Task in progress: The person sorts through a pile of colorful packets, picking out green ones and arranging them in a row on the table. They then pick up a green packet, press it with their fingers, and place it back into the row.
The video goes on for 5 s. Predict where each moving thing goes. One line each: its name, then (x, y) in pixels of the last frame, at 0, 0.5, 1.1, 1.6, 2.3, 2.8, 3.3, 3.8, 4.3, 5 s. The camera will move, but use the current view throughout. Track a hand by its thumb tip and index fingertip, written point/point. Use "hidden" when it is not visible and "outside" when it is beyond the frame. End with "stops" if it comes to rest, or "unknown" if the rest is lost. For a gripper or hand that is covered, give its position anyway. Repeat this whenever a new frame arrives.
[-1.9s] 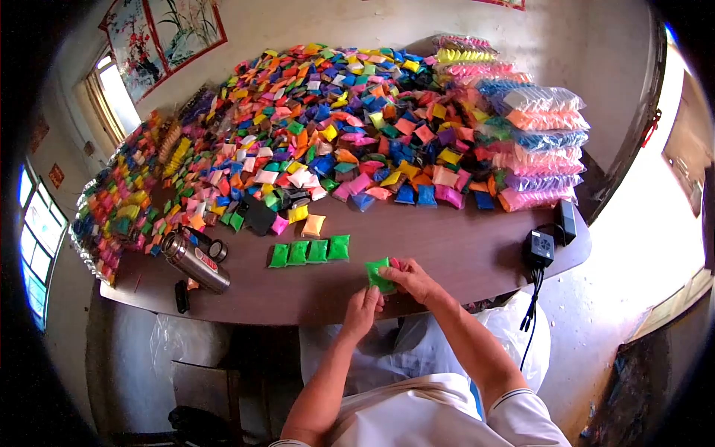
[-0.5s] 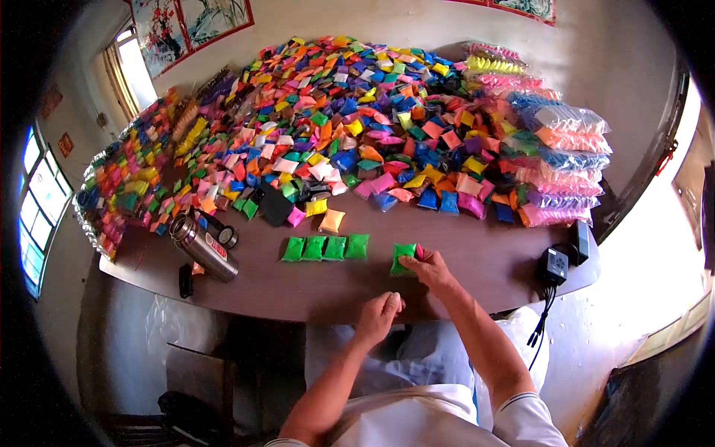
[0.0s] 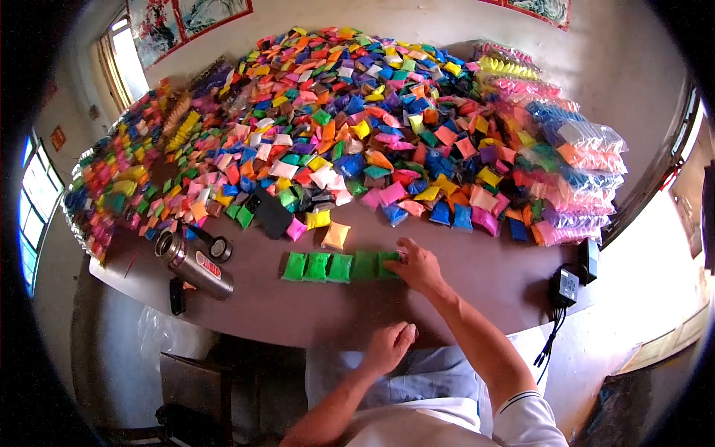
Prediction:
green packet: (355, 188) (355, 188) (352, 187) (365, 192) (432, 278) (431, 278) (431, 274) (431, 281) (428, 274) (435, 274)
pink plastic tool: (402, 255) hidden hidden hidden hidden hidden hidden (456, 264) stops
left hand: (414, 327)/(410, 337) (433, 322)/(427, 328) (443, 319)/(439, 327) (440, 324)/(440, 326) (426, 274)/(438, 285) (427, 277)/(432, 294) (428, 278)/(431, 294) (430, 283)/(433, 301) (425, 276)/(429, 294) (423, 273)/(427, 294)
right hand: (389, 263)/(400, 249) (388, 267)/(392, 255) (359, 194)/(356, 187) (370, 184)/(373, 187) (445, 261)/(437, 266) (442, 261)/(436, 266) (443, 262)/(438, 268) (440, 265)/(434, 269) (438, 267)/(432, 275) (442, 275)/(425, 263)

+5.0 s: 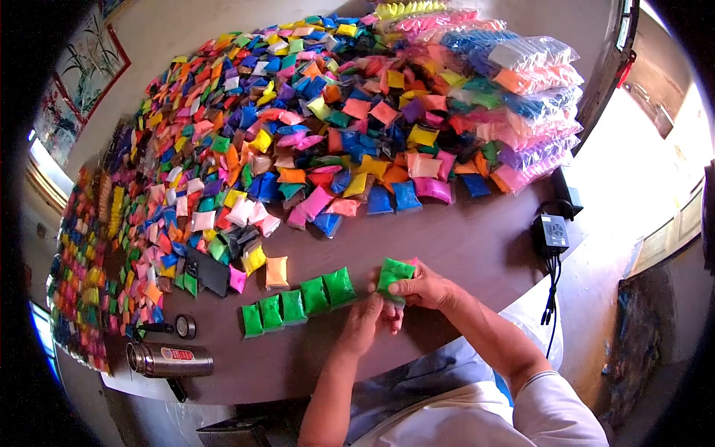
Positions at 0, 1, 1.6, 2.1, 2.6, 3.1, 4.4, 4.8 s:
green packet: (394, 278) (387, 282) (377, 280) (388, 281) (381, 269) (364, 277) stops
green packet: hidden hidden hidden hidden hidden hidden (361, 206) (380, 292)
pink plastic tool: (412, 264) (406, 268) (402, 266) (408, 264) (399, 257) (374, 262) (407, 191) (435, 289)
left hand: (374, 295)/(389, 312) (385, 301)/(392, 314) (381, 297)/(386, 316) (384, 299)/(387, 321) (394, 310)/(398, 326) (399, 316)/(393, 335) (383, 309)/(395, 319) (356, 297)/(389, 297)
right hand: (397, 289)/(373, 280) (382, 290)/(387, 284) (383, 278)/(380, 280) (386, 279)/(385, 280) (382, 268)/(389, 256) (366, 272)/(373, 259) (381, 201)/(377, 201) (408, 299)/(403, 298)

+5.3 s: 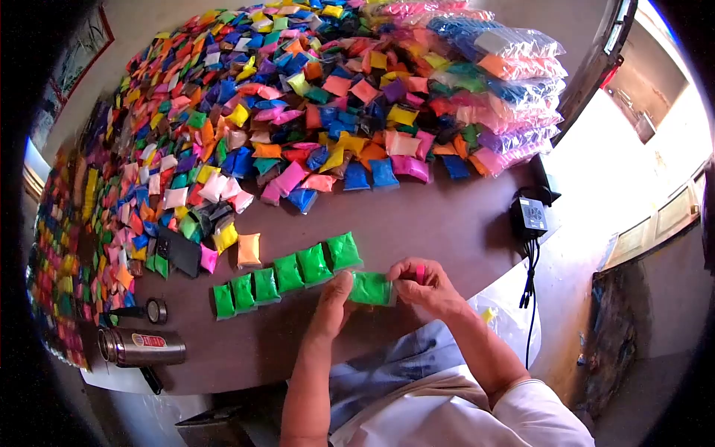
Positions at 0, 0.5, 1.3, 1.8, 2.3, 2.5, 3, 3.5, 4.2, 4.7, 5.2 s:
pink plastic tool: (420, 273) (426, 274) (425, 277) (424, 275) (424, 273) (425, 273) (419, 285) (413, 307) (415, 299) (434, 290) (421, 290)
left hand: (342, 273)/(364, 273) (352, 273)/(369, 278) (363, 284)/(370, 277) (365, 280)/(374, 281) (364, 279)/(374, 279) (365, 282)/(371, 276) (365, 282)/(374, 288) (342, 281)/(376, 288) (362, 288)/(373, 292) (366, 285)/(366, 289) (373, 287)/(373, 287)
right hand: (397, 283)/(392, 281) (403, 275)/(397, 285) (403, 278)/(398, 282) (402, 276)/(396, 285) (402, 277)/(398, 286) (406, 277)/(399, 286) (400, 287)/(398, 287) (409, 296)/(401, 287) (403, 284)/(400, 272) (408, 288)/(398, 286) (396, 285)/(394, 286)

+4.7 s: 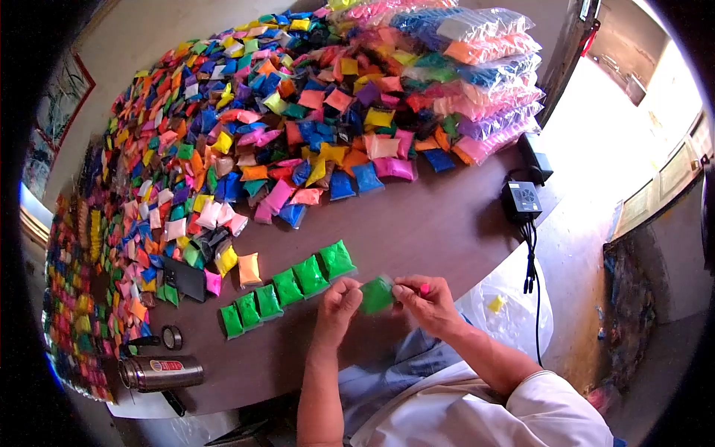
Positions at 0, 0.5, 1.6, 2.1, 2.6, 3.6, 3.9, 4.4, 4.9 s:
green packet: (377, 295) (360, 292) (365, 293) (365, 292) (366, 293) (364, 294) (364, 294) (363, 295) (358, 291)
pink plastic tool: (425, 288) (411, 290) (402, 270) (401, 267) (401, 267) (401, 279) (397, 278) (397, 278) (383, 279)
right hand: (398, 289)/(389, 288) (386, 288)/(385, 288) (380, 276)/(380, 287) (379, 275)/(380, 287) (379, 277)/(379, 284) (390, 290)/(383, 291) (386, 288)/(381, 292) (382, 293)/(380, 293) (374, 289)/(379, 289)

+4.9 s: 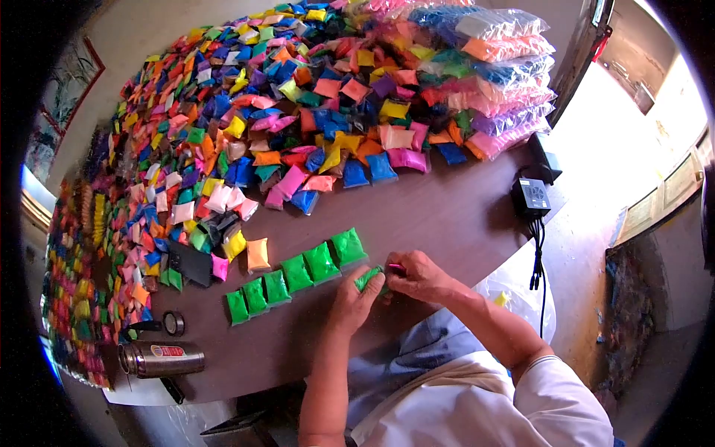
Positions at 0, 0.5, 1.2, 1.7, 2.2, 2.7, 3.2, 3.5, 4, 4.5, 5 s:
green packet: (370, 278) (377, 283) (379, 272) (382, 273) (384, 270) (387, 267) (380, 264) (382, 264) (381, 264) (389, 243) (372, 234)
pink plastic tool: (395, 267) (412, 266) (417, 249) (402, 257) (396, 251) (407, 247) (405, 245) (406, 252) (401, 251) (411, 231) (392, 224)
left hand: (383, 277)/(379, 279) (382, 279)/(384, 284) (381, 281)/(388, 282) (382, 289)/(386, 276) (389, 289)/(392, 282) (382, 286)/(389, 288) (376, 283)/(385, 289) (380, 285)/(386, 291) (379, 284)/(387, 292) (385, 286)/(391, 295) (388, 291)/(392, 298)
right hand: (386, 277)/(391, 277) (394, 280)/(392, 282) (394, 261)/(394, 261) (383, 270)/(381, 270) (377, 265)/(378, 268) (389, 251)/(390, 264) (385, 255)/(383, 263) (384, 269)/(381, 270) (377, 267)/(376, 267) (385, 247)/(386, 242) (376, 235)/(384, 215)

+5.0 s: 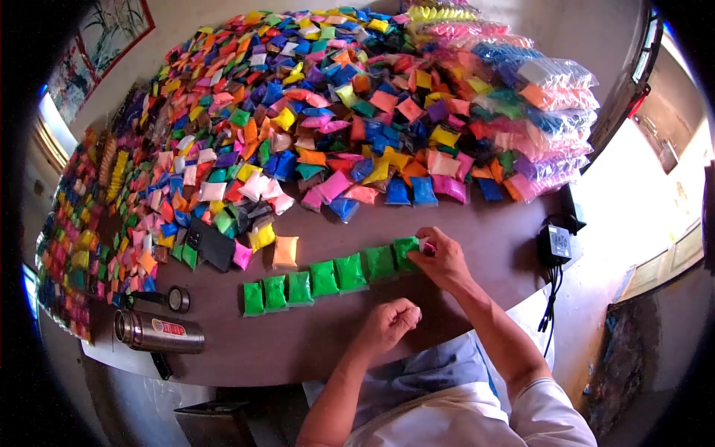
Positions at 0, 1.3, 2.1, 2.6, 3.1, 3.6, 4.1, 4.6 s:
green packet: (380, 263) (380, 263) (380, 263) (371, 262) (363, 269) stops
green packet: (407, 254) (408, 255) (408, 255) (408, 255) (408, 255) (408, 255) (400, 256) (374, 280)
pink plastic tool: (429, 248) hidden hidden hidden (630, 353) (472, 223) (481, 229) (481, 229)
left hand: (418, 312)/(418, 319) (418, 315)/(413, 320) (418, 317)/(415, 319) (407, 312)/(415, 295) (420, 316)/(415, 318) (422, 317)/(417, 317) (419, 317)/(414, 317) (416, 315)/(411, 318)
right hand: (412, 255)/(422, 238) (281, 333)/(271, 315) (310, 317)/(307, 302) (365, 300)/(365, 291) (503, 295)/(529, 304) (470, 229)/(478, 222) (401, 271)/(402, 251) outside

